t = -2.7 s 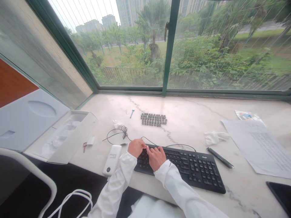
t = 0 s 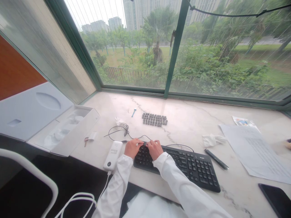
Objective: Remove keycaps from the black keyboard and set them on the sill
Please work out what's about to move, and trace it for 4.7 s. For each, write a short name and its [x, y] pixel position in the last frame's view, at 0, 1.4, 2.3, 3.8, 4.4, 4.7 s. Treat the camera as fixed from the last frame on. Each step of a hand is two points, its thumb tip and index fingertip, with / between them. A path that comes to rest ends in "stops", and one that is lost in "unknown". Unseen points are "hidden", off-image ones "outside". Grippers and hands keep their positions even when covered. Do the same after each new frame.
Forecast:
right hand: [147, 144]/[147, 146] [147, 146]/[145, 147] [151, 146]/[149, 145] [150, 156]/[147, 155] stops

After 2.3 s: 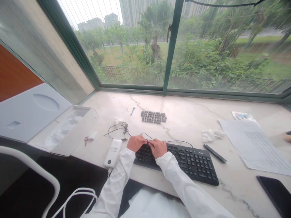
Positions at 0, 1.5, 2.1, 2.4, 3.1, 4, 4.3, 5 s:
left hand: [146, 142]/[147, 142] [146, 143]/[146, 142] [145, 141]/[146, 142] [146, 140]/[146, 142] [145, 142]/[145, 143] [143, 146]/[145, 142] [140, 143]/[142, 139] [142, 115]/[142, 115]
right hand: [150, 143]/[148, 143] [149, 153]/[146, 152] [149, 153]/[146, 152] [149, 152]/[146, 152] [149, 146]/[147, 143] [150, 148]/[149, 141] [149, 148]/[147, 142] [151, 153]/[148, 150]

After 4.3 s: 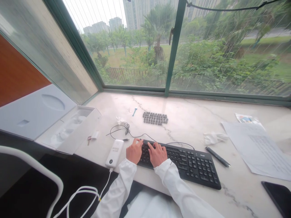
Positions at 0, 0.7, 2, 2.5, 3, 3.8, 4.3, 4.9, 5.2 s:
black keycap: hidden hidden [144, 112] [144, 112] [140, 109] [149, 142] [151, 143] [151, 143] hidden
left hand: [142, 143]/[143, 140] [144, 116]/[144, 116] [144, 111]/[144, 111] [145, 111]/[145, 112] [139, 110]/[139, 109] [149, 143]/[150, 141] stops
right hand: [150, 149]/[149, 142] [152, 154]/[149, 150] [161, 155]/[158, 152] [162, 156]/[159, 154] [160, 154]/[157, 153] stops

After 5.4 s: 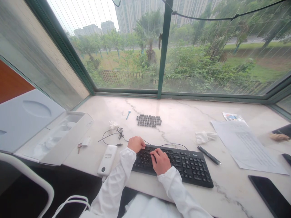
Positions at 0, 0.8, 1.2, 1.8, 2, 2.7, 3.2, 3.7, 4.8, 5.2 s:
black keycap: hidden hidden hidden hidden hidden hidden [137, 117] [134, 111] [139, 145] [133, 128]
left hand: [143, 148]/[145, 146] [144, 148]/[145, 147] [143, 148]/[145, 146] [140, 148]/[143, 146] [142, 148]/[144, 147] [136, 126]/[137, 125] [138, 116]/[137, 116] [134, 112]/[134, 112] [139, 147]/[142, 142] [133, 129]/[134, 126]
right hand: [153, 155]/[151, 154] [152, 154]/[149, 154] [151, 156]/[148, 156] [151, 158]/[148, 158] [151, 158]/[148, 158] [152, 157]/[150, 157] [158, 158]/[154, 158] [160, 159]/[156, 159] [153, 161]/[150, 160] [153, 162]/[150, 161]

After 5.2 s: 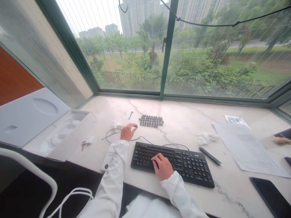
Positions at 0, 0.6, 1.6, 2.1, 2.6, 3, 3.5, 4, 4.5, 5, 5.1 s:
black keycap: [136, 127] [139, 118] hidden hidden hidden hidden hidden hidden hidden hidden hidden
black keycap: hidden hidden hidden hidden hidden [142, 115] [142, 115] [150, 144] stops
left hand: [136, 128]/[137, 126] [138, 118]/[139, 116] [141, 114]/[141, 114] [143, 114]/[143, 115] [142, 115]/[142, 115] [143, 114]/[142, 115] [142, 114]/[141, 115] [149, 146]/[149, 146] stops
right hand: [155, 161]/[152, 160] [163, 160]/[159, 160] [163, 159]/[160, 159] [164, 160]/[161, 159] [163, 161]/[160, 161] [164, 162]/[161, 161] [162, 160]/[159, 160] [157, 158]/[154, 158] stops

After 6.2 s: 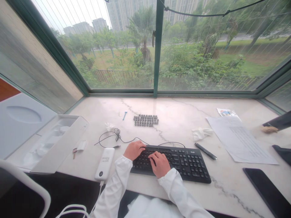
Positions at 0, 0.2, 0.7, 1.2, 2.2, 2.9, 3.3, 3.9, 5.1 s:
right hand: [153, 158]/[149, 158] [153, 158]/[149, 158] [153, 158]/[149, 158] [152, 156]/[149, 156] [147, 147]/[147, 149] stops

